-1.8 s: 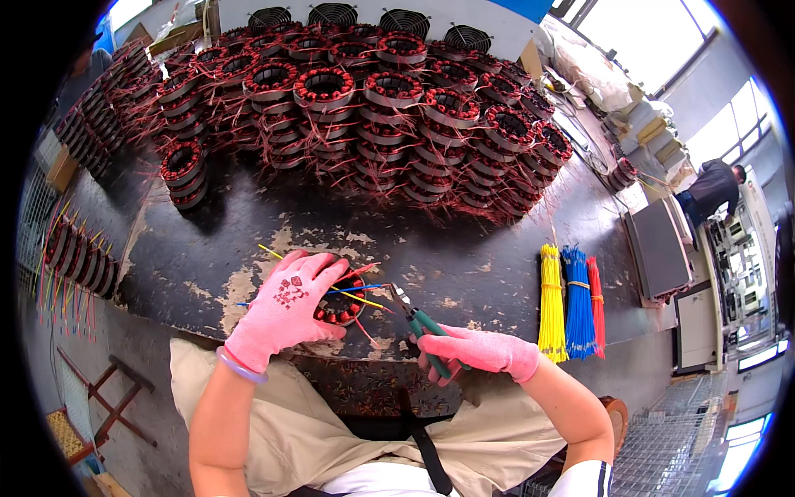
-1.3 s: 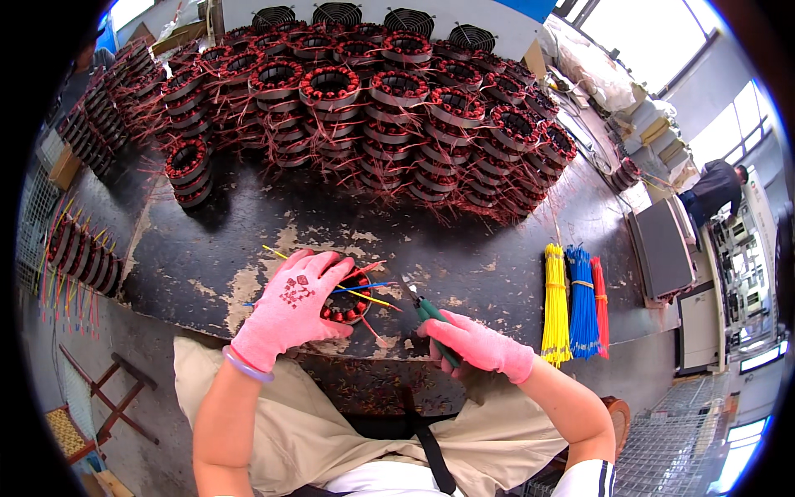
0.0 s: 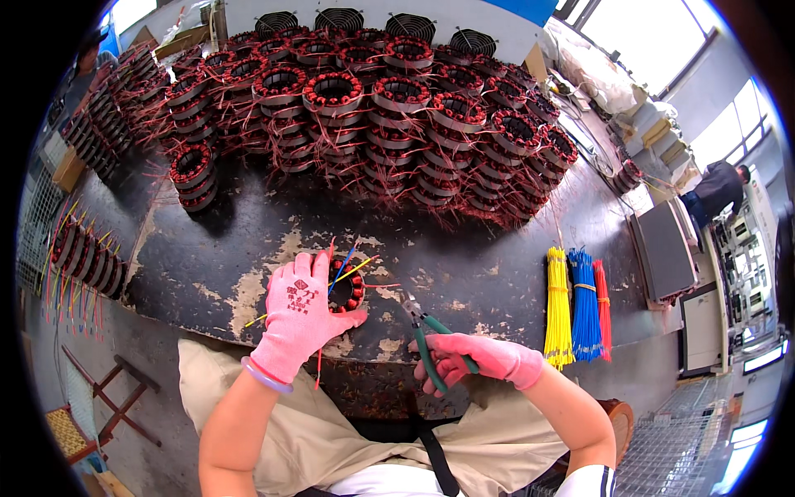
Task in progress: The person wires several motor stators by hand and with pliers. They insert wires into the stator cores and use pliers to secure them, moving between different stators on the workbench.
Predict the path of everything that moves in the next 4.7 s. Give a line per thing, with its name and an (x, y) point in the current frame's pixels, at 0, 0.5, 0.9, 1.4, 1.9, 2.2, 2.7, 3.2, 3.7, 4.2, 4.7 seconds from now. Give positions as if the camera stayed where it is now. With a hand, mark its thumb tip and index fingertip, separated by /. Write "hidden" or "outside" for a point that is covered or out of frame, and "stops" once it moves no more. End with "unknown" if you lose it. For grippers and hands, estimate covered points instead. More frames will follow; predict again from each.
red-wound stator with colored leads: (335, 285) (335, 288) (323, 289) (247, 289) (235, 287) (87, 239) (56, 230) (57, 229) (53, 236) stops
green-handled pliers: (426, 333) (420, 324) (444, 308) (308, 216) stops
red-wound stator ring: (191, 165) (191, 165) (191, 165) (191, 165) (191, 165) (191, 165) (191, 165) (191, 165) (191, 165) (208, 173) (216, 173)
left hand: (355, 316)/(322, 255) (357, 318)/(323, 255) (341, 320)/(313, 256) (257, 319)/(231, 258) (253, 314)/(217, 254) (122, 275)/(87, 199) (69, 235)/(54, 208) (71, 224)/(54, 206) (163, 201)/(148, 168) (221, 201)/(212, 184) (234, 206)/(225, 184)
right hand: (434, 335)/(413, 349) (423, 323)/(407, 338) (440, 326)/(440, 320) (306, 244)/(327, 204) (429, 261)/(424, 232) (431, 334)/(426, 299) (432, 326)/(423, 294) (433, 328)/(425, 296) (432, 333)/(428, 300) unknown

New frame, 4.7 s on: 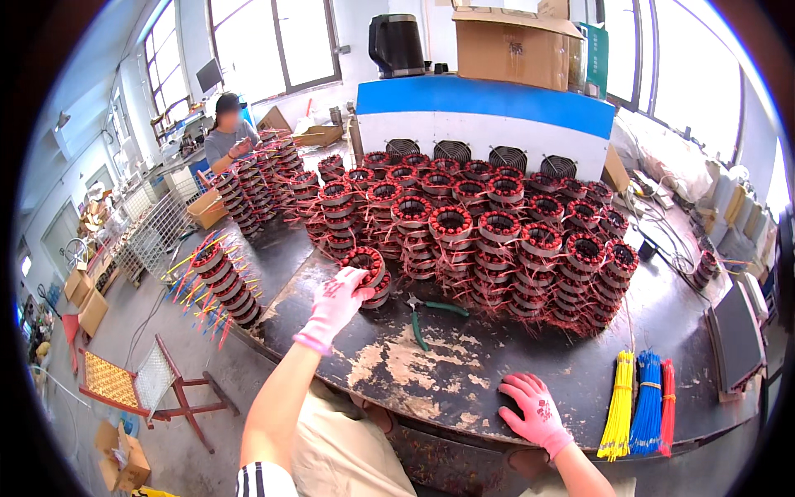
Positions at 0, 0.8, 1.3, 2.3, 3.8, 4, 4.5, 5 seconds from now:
red-wound stator ring: (361, 268) (477, 406) (478, 407) (459, 412) (474, 415) stops
single yellow wire: hidden (613, 428) (610, 448) (443, 394) (442, 401) stops
left hand: (372, 295)/(366, 278) (456, 433)/(471, 414) (455, 435)/(471, 407) (469, 397)/(481, 390) (489, 415)/(493, 405) stops
right hand: (502, 412)/(503, 388) (612, 450)/(594, 462) (594, 482)/(586, 494) (502, 414)/(502, 413) (507, 411)/(507, 404) (505, 406)/(503, 408) (499, 420)/(499, 416) (497, 416)/(503, 407)

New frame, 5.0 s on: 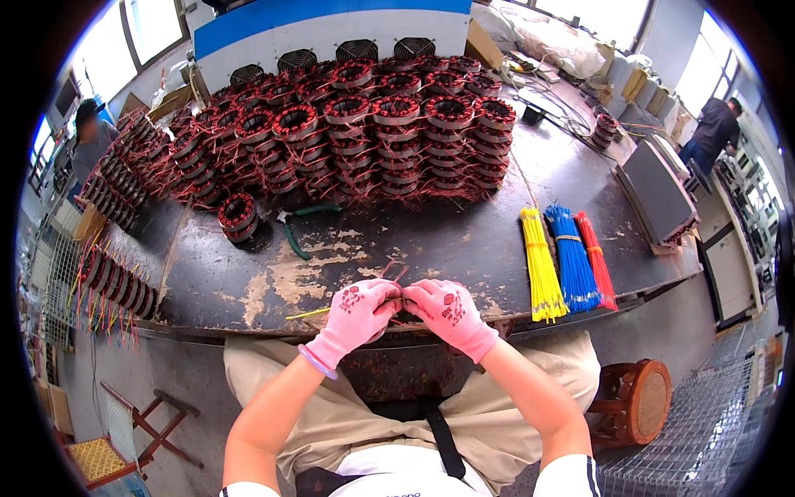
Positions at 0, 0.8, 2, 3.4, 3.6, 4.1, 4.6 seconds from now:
red-wound stator ring: (384, 312) (395, 321) (386, 321) (386, 320) (385, 319) (363, 317) (356, 322)
left hand: (397, 305)/(397, 296) (402, 312)/(403, 303) (396, 316)/(398, 307) (398, 316)/(399, 307) (398, 318)/(400, 308) (369, 298)/(376, 283) (369, 288)/(373, 280)
right hand: (406, 307)/(409, 296) (418, 311)/(416, 316) (419, 319)/(419, 318) (412, 313)/(410, 319) (419, 312)/(417, 299) (417, 325)/(393, 308) (537, 303)/(542, 320)

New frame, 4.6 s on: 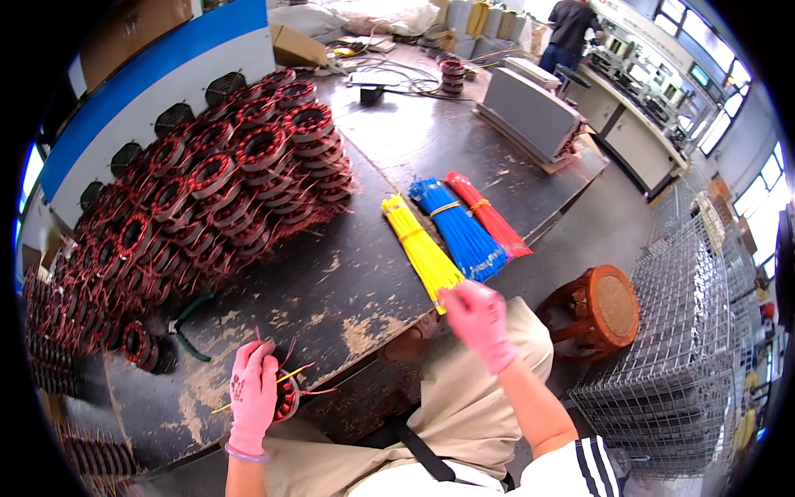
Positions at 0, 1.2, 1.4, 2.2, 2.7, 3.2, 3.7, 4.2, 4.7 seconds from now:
red-wound stator ring: (276, 396) (262, 405) (281, 392) (291, 387) (294, 384) stops
single blue wire: hidden (228, 401) (263, 388) (251, 392) (257, 394) (265, 391) stops
left hand: (268, 360)/(269, 349) (258, 383)/(251, 371) (273, 367)/(272, 350) (298, 367)/(294, 359) (310, 370)/(300, 359) (313, 373)/(305, 364) stops
right hand: (438, 294)/(451, 306) (322, 338)/(320, 328) (300, 358)/(303, 354) (315, 356)/(308, 349) (310, 351)/(305, 346) (317, 357)/(313, 339) (327, 367)/(327, 363) (318, 362)/(320, 348) (319, 360)/(321, 355)

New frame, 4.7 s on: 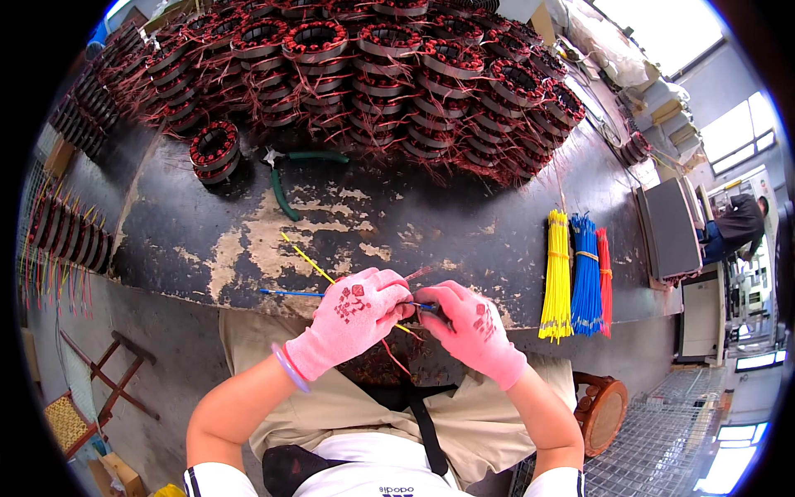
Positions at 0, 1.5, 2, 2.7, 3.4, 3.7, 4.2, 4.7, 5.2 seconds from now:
red-wound stator ring: (379, 314) (382, 314) (382, 313) (381, 312) (381, 311) (364, 316) (351, 309) (349, 304) (353, 303)
left hand: (398, 311)/(405, 300) (397, 308)/(404, 302) (398, 311)/(404, 304) (398, 310)/(402, 303) (407, 313)/(405, 303) (389, 302)/(395, 289) (369, 286)/(384, 263) (364, 282)/(376, 260) (369, 280)/(381, 260)
right hand: (425, 305)/(426, 300) (427, 313)/(424, 309) (421, 314)/(428, 304) (426, 320)/(428, 308) (425, 317)/(421, 303) (423, 320)/(405, 301) (520, 305)/(523, 303) (603, 330)/(599, 333) (610, 320)/(610, 320)

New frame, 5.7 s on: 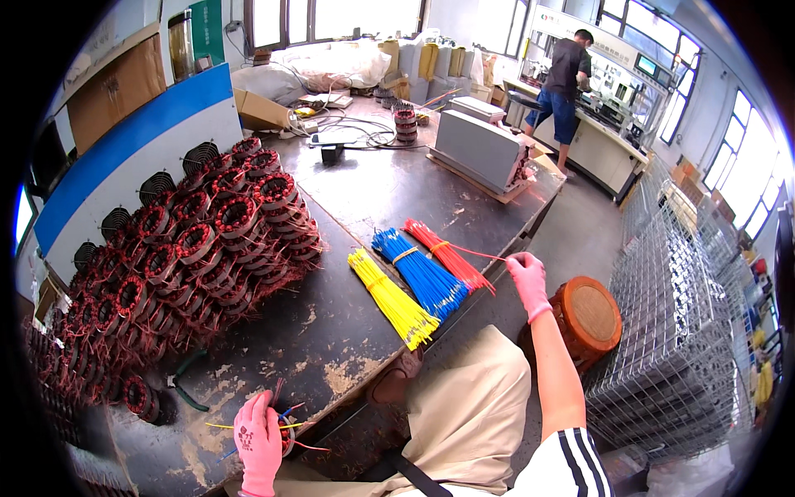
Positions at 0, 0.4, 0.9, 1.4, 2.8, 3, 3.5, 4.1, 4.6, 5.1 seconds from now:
single yellow wire: (260, 427) (259, 427) (257, 426) (257, 426) (244, 427) (248, 428) stops
single red wire: (472, 252) (344, 415) (244, 441) (237, 430) (254, 424) (252, 428) (244, 432) (255, 430) stops
left hand: (270, 414)/(267, 396) (313, 407)/(314, 395) (253, 434)/(252, 416) (246, 423)/(241, 402) (270, 405)/(267, 396) (278, 412)/(273, 401) (282, 411)/(275, 404) (292, 416)/(286, 409) stops
right hand: (508, 258)/(510, 261) (375, 415)/(373, 405) (439, 256)/(449, 246) (445, 258)/(442, 252) (294, 410)/(290, 402) (300, 403)/(295, 397) (294, 395)/(287, 391) (296, 400)/(292, 385) (302, 406)/(302, 411) (299, 399)/(299, 391)

